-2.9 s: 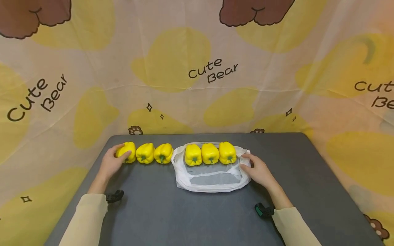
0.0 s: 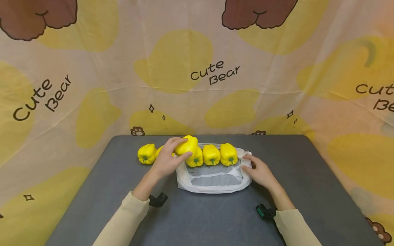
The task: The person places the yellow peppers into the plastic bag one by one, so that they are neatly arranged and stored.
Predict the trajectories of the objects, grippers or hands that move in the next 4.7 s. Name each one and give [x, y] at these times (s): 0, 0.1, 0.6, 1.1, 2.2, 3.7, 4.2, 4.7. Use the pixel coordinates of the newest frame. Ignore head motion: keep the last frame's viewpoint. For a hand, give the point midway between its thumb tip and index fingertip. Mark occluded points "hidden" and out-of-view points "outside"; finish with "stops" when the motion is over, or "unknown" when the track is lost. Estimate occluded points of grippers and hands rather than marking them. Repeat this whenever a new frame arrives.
yellow bell pepper: [187, 147] [190, 148] [198, 152] [209, 155] [225, 172] [233, 176] stops
left hand: [187, 147] [189, 148] [199, 152] [209, 155] [226, 170] [230, 172] [224, 170] [210, 169]

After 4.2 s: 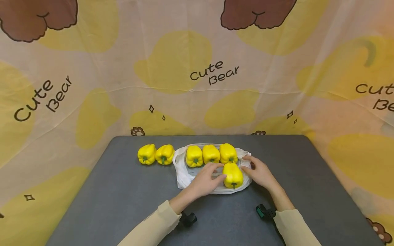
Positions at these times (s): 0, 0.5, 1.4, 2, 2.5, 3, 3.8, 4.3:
left hand: [223, 171] [209, 169] [182, 159] [163, 150] [152, 144] [143, 142] [144, 147] [145, 149]

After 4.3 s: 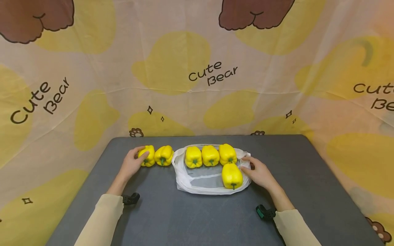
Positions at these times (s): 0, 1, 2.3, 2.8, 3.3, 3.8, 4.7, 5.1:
yellow bell pepper: [146, 156] [143, 150] [170, 147] [180, 151] [190, 157] [200, 165] [209, 177] [210, 178]
left hand: [144, 150] [138, 144] [167, 145] [177, 149] [187, 154] [200, 162] [208, 172] [209, 173]

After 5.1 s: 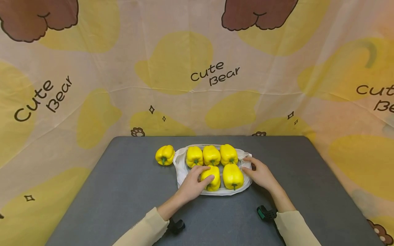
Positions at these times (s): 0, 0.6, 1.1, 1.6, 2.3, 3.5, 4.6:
left hand: [210, 173] [209, 174] [211, 174] [204, 172] [187, 161] [163, 150] [163, 150]

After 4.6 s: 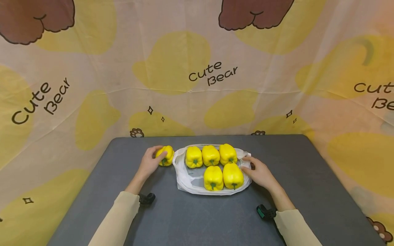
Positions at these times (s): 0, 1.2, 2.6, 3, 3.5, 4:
yellow bell pepper: [164, 156] [163, 152] [176, 154] [180, 157] [185, 162] [189, 167]
left hand: [162, 150] [161, 147] [175, 150] [180, 153] [185, 157] [189, 163]

